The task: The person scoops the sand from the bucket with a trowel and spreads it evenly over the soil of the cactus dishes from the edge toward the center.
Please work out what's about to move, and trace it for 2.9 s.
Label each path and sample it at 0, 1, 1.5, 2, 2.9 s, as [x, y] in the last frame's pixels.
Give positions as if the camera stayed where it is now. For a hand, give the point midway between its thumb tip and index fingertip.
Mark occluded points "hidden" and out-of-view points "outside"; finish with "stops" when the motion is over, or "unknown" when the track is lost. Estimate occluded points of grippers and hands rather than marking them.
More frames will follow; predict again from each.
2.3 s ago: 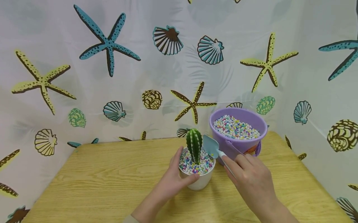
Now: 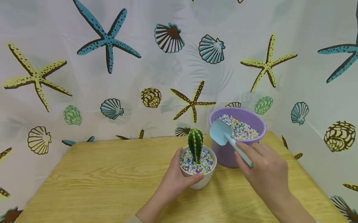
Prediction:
light blue plastic trowel: [229, 140] [257, 122] [261, 123] [258, 125] [255, 128]
right hand: [221, 145] [246, 125] [248, 124] [246, 124] [243, 123]

